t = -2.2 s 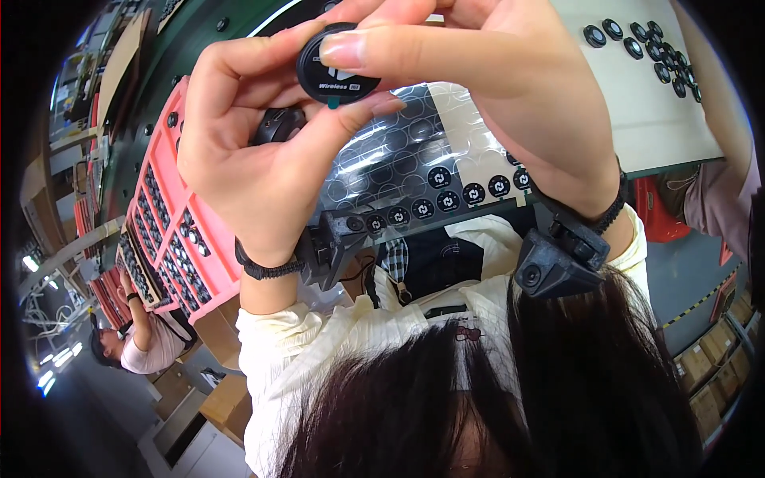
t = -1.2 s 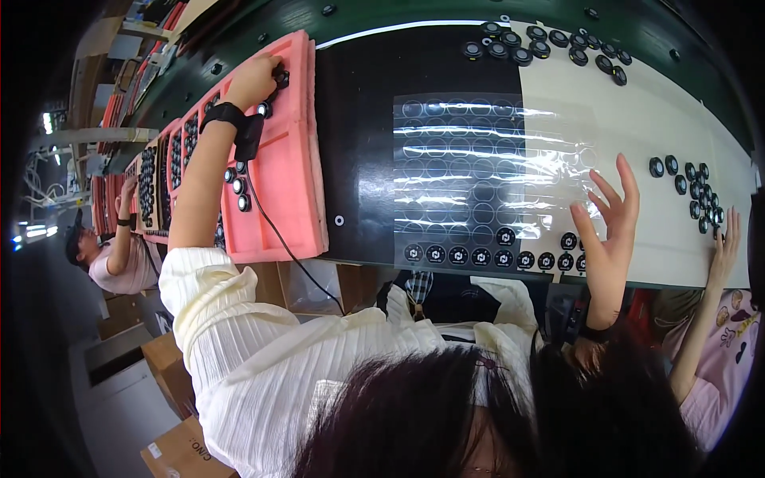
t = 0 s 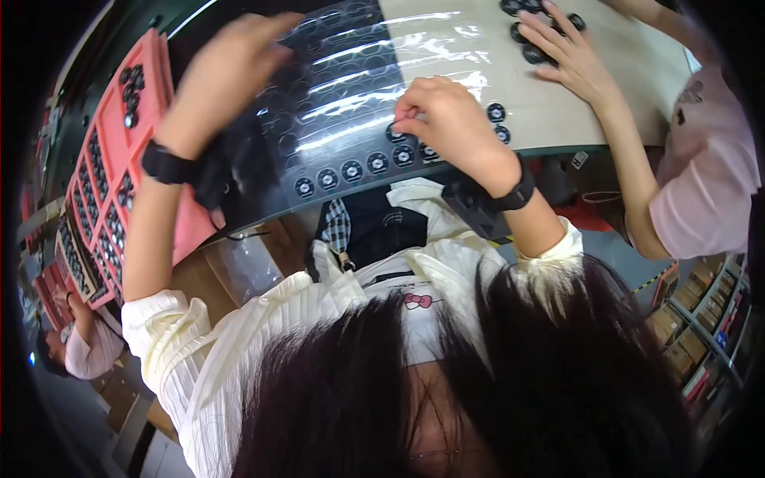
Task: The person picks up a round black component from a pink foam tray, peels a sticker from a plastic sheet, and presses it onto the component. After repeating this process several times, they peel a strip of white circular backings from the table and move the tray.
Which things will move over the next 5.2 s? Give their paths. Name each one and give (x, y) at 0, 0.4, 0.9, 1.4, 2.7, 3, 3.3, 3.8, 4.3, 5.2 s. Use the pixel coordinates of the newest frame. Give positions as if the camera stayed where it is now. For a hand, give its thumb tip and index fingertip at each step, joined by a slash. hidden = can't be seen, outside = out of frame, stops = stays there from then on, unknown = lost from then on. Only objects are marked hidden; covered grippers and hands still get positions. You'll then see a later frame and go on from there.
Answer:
round black component: outside outside outside outside outside outside (387, 5) outside outside outside
round black logo sticker: (397, 131) (457, 32) (437, 53) (503, 27) hidden hidden hidden (490, 12) outside outside
round black logo sticker: (466, 111) (466, 111) (470, 120) (490, 116) outside outside (382, 24) hidden hidden hidden
left hand: (260, 47)/(280, 11) (332, 89)/(373, 49) (406, 117)/(437, 70) outside (379, 20)/outside (369, 20)/outside (368, 63)/(370, 6) outside outside (372, 8)/outside
right hand: (401, 125)/(404, 115) (470, 110)/(461, 61) (472, 117)/(453, 63) (504, 126)/(520, 46) outside outside (403, 13)/outside (492, 35)/(507, 28) outside/(520, 9) outside

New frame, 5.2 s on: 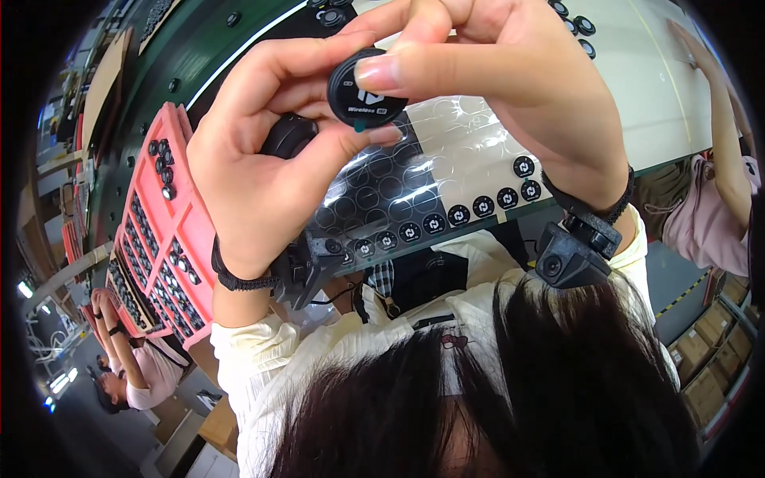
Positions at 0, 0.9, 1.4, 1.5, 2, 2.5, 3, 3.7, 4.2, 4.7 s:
round black component: (367, 88) (239, 141) (172, 186) (175, 189) (169, 191) (170, 186) hidden hidden hidden hidden
round black component: hidden hidden hidden hidden hidden hidden hidden (325, 21) (322, 25) (377, 70)
round black logo sticker: (369, 91) (238, 142) hidden hidden hidden hidden hidden hidden hidden hidden
round black logo sticker: (524, 166) (524, 166) (524, 166) (524, 166) (524, 166) (524, 166) (524, 166) (520, 167) (531, 179) (502, 95)
left hand: (366, 118)/(347, 38) (237, 164)/(232, 124) (171, 179)/(163, 170) (172, 182)/(165, 177) (163, 182)/(167, 177) (175, 189)/(169, 185) (168, 178)/(165, 170) (458, 148)/(485, 113) (332, 26)/(324, 11) (374, 66)/(383, 44)
right hand: (370, 60)/(386, 75) (456, 86)/outside (471, 101)/(478, 31) (461, 107)/(466, 36) (480, 115)/(479, 61) (496, 118)/(493, 72) (526, 136)/(523, 124) (519, 171)/(524, 157) (544, 181)/(550, 167) (512, 92)/(534, 93)

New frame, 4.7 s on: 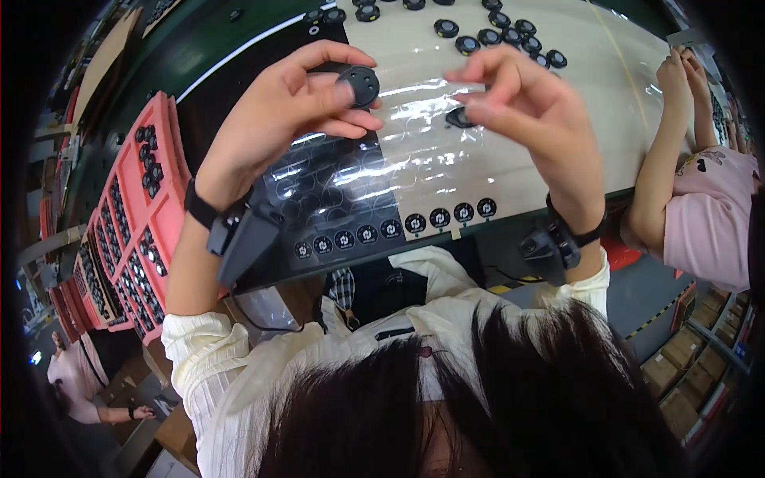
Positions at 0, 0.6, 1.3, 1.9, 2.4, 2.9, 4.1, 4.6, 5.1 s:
clear plastic sticker sheet: (377, 161) (377, 161) (377, 161) (377, 161) (365, 153) (362, 148) (318, 113) (320, 129) (336, 134)
round black component: (357, 87) (365, 163) (317, 232) hidden hidden hidden hidden hidden hidden
round black logo sticker: (461, 117) (366, 153) (327, 225) hidden hidden hidden hidden hidden hidden
round black logo sticker: (440, 217) (440, 217) (440, 217) (440, 217) (432, 222) (436, 188) (378, 144) hidden hidden
round black logo sticker: (464, 213) (464, 213) (464, 213) (464, 213) (458, 212) (464, 179) (403, 137) hidden hidden
left hand: (356, 84)/(368, 65) (361, 169)/(360, 87) (313, 207)/(329, 155) (149, 210)/(140, 199) (332, 297)/(320, 254) (286, 277)/(313, 269) (271, 192)/(270, 187) (281, 175)/(277, 174) (280, 180)/(272, 186)
right hand: (474, 117)/(495, 119) (359, 119)/(374, 134) (361, 167)/(364, 92) (523, 202)/(528, 153) (521, 188)/(500, 162) (471, 194)/(451, 178) (447, 139)/(433, 129) (432, 110)/(430, 102) (424, 124)/(428, 118)

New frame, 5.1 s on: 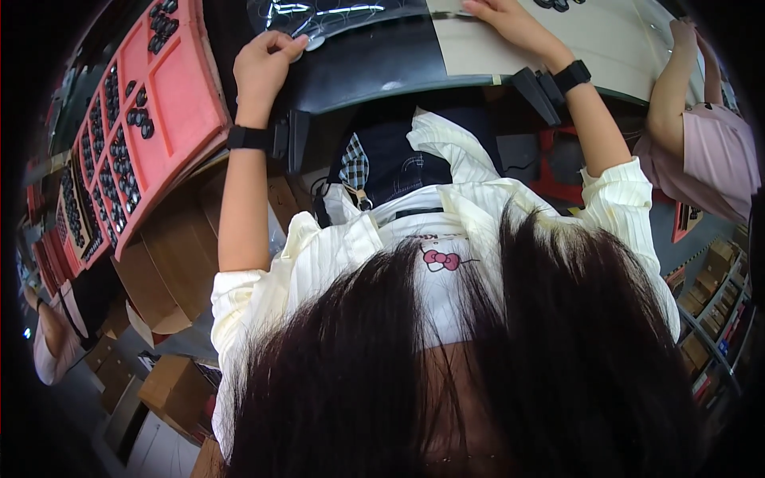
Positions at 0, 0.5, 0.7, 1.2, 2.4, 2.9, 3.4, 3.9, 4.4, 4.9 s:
clear plastic sticker sheet: (365, 12) (325, 42) (318, 52) (285, 53) (372, 2) outside outside stops
round black logo sticker: hidden hidden hidden hidden (428, 23) (407, 37) (445, 19) (443, 30) outside outside
round black logo sticker: hidden hidden hidden hidden hidden (430, 32) (469, 16) (469, 21) (469, 27) (593, 30)
left hand: (304, 37)/(291, 48) (292, 46)/(274, 51) (301, 45)/(277, 35) (369, 50)/(366, 25) (350, 87)/(343, 43) (304, 118)/(281, 75) (262, 50)/(239, 25) (410, 1)/outside (415, 13)/outside outside
right hand: (462, 0)/outside (465, 8)/(481, 11) (473, 11)/(490, 12) (473, 8)/outside (458, 43)/(446, 3) (469, 51)/(457, 5) (480, 4)/outside (450, 29)/(451, 22) (472, 27)/outside (594, 40)/outside

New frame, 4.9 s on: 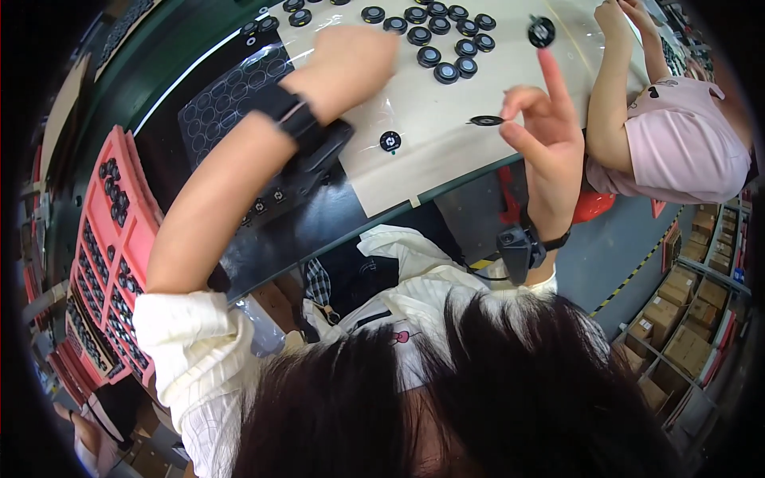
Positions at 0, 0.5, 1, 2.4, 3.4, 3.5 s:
round black component: (373, 14) (392, 26) (346, 101) (241, 61) (199, 173) (199, 176)
round black component: hidden hidden hidden (268, 20) (239, 122) (240, 125)
round black logo sticker: (541, 32) (535, 46) hidden hidden (236, 108) (226, 111)
round black logo sticker: (485, 121) (485, 121) (378, 103) (243, 57) hidden hidden
left hand: (383, 76)/(374, 52) (417, 59)/(403, 44) (360, 131)/(349, 73) (244, 55)/(251, 48) (241, 136)/(223, 91) (239, 142)/(217, 97)
right hand: (488, 136)/(514, 51) (490, 127)/(520, 66) (399, 107)/outside (406, 84)/(418, 51) (278, 110)/(276, 88) (262, 100)/(267, 83)

